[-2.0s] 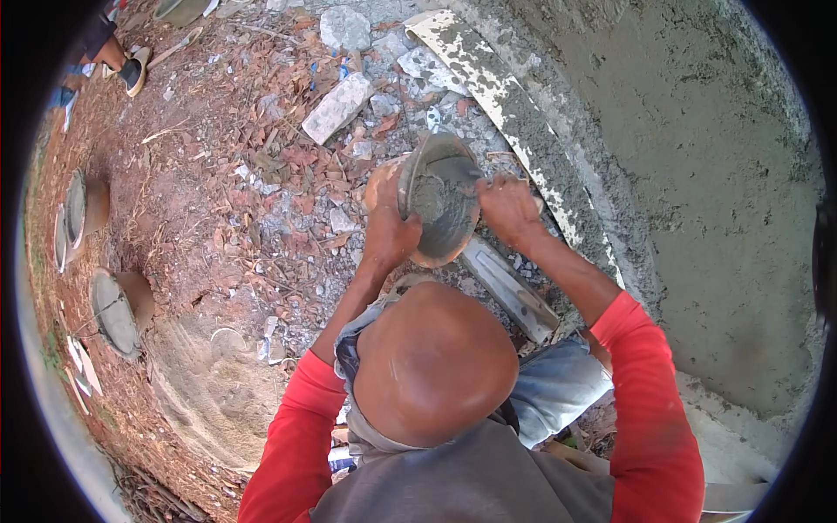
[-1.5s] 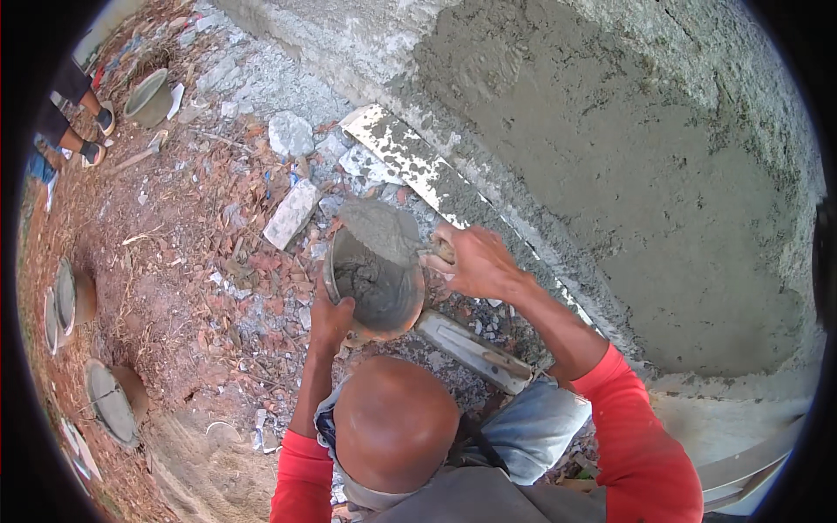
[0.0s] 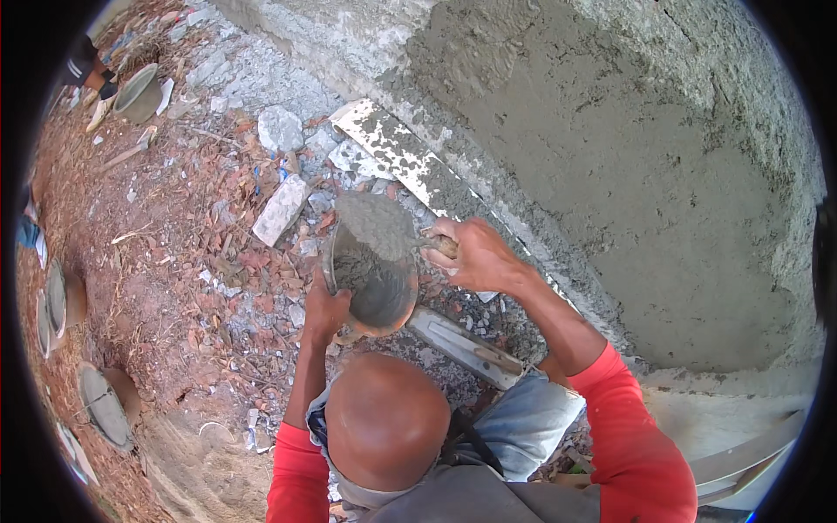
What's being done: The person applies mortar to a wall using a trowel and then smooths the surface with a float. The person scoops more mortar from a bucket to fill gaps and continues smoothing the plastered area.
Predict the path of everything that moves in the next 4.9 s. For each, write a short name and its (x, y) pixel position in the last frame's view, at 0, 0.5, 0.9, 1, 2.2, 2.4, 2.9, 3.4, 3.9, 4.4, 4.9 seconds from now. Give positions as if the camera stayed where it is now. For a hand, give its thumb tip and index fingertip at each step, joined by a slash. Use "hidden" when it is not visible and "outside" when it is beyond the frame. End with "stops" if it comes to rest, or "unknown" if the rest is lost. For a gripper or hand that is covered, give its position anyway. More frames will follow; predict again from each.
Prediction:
orange mortar bucket: (371, 276) (372, 273) (387, 282) (380, 281) (384, 274) (388, 278) (387, 269) (378, 271) (371, 270) (391, 267) (398, 269)
wooden-handled trowel: (403, 235) (605, 159) (399, 307) (393, 304) (447, 269) (404, 281) (401, 290) (379, 203) (462, 107) (392, 274) (395, 295)
left hand: (348, 287)/(328, 256) (352, 287)/(331, 254) (380, 296)/(370, 245) (372, 296)/(360, 247) (368, 278)/(351, 240) (381, 284)/(362, 241) (368, 277)/(350, 241) (351, 272)/(339, 244) (347, 274)/(331, 244) (366, 267)/(350, 232) (377, 272)/(370, 232)
right hand: (438, 248)/(451, 240) (605, 164)/(606, 180) (417, 301)/(419, 295) (419, 308)/(421, 303) (475, 277)/(476, 270) (434, 287)/(435, 282) (417, 308)/(418, 298) (404, 212)/(421, 211) (473, 110)/(480, 126) (407, 290)/(406, 275) (413, 301)/(412, 295)

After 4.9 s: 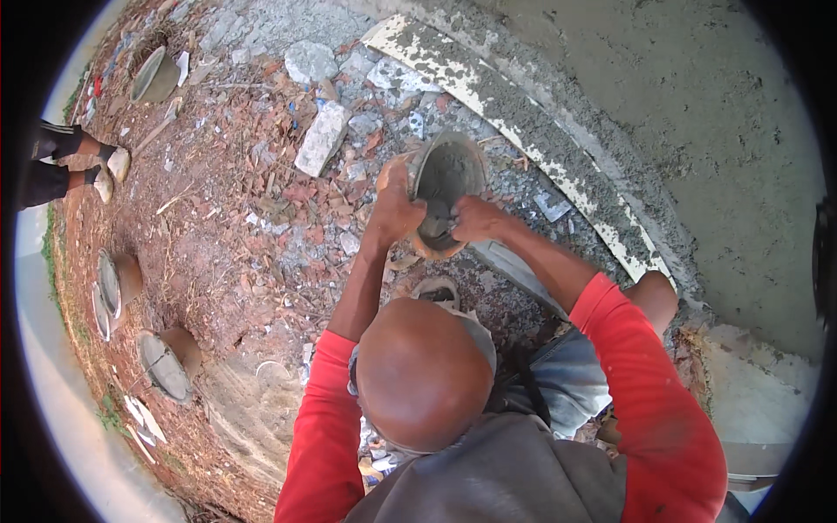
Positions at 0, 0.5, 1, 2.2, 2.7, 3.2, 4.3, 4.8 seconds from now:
orange mortar bucket: (439, 192) (416, 193) (386, 215) (464, 203) (353, 228) (361, 224) (342, 228) (346, 223)
wooden-handled trowel: (441, 220) (493, 132) (693, 37) (470, 223) (365, 86) (470, 142) (370, 222) (370, 222)
long rectangular plastering float: (517, 275) (517, 275) (517, 275) (517, 275) (517, 275) (517, 275) (565, 163) (699, 20)
left hand: (416, 197)/(404, 156) (384, 203)/(375, 171) (348, 250)/(332, 218) (421, 224)/(413, 188) (345, 274)/(329, 250) (349, 267)/(333, 243) (328, 270)/(316, 253) (259, 240)/(231, 238)
right hand: (459, 225)/(460, 218) (512, 168)/(525, 160) (699, 60)/(687, 79) (487, 249)/(493, 241) (425, 67)/(454, 78) (489, 136)/(498, 140) (584, 201)/(584, 202) (682, 40)/(681, 51)

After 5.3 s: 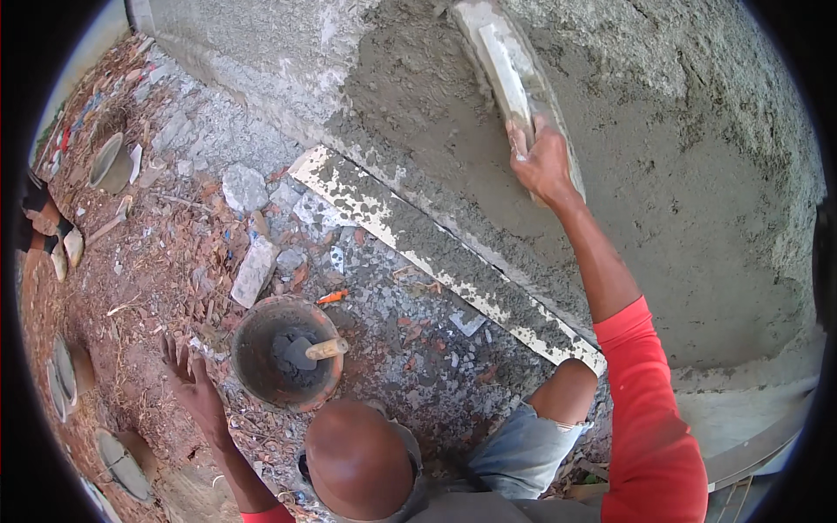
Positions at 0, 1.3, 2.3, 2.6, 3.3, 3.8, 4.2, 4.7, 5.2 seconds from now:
long rectangular plastering float: (521, 99) (475, 128) (417, 107) (433, 128) (419, 141) (402, 126) (427, 160) (449, 158) (436, 130)
left hand: (185, 364)/(158, 344) (171, 398)/(158, 382) (180, 391)/(167, 374) (188, 397)/(176, 381) (197, 401)/(184, 387) (204, 404)/(192, 391) (211, 378)/(200, 364) (201, 387)/(189, 371) (191, 365)/(181, 349)
right hand: (528, 129)/(540, 131) (479, 148)/(491, 142) (420, 124)/(436, 120) (437, 144)/(451, 138) (420, 148)/(437, 140) (414, 150)/(429, 143) (433, 176)/(448, 166) (449, 169)/(461, 160) (434, 139)/(447, 127)

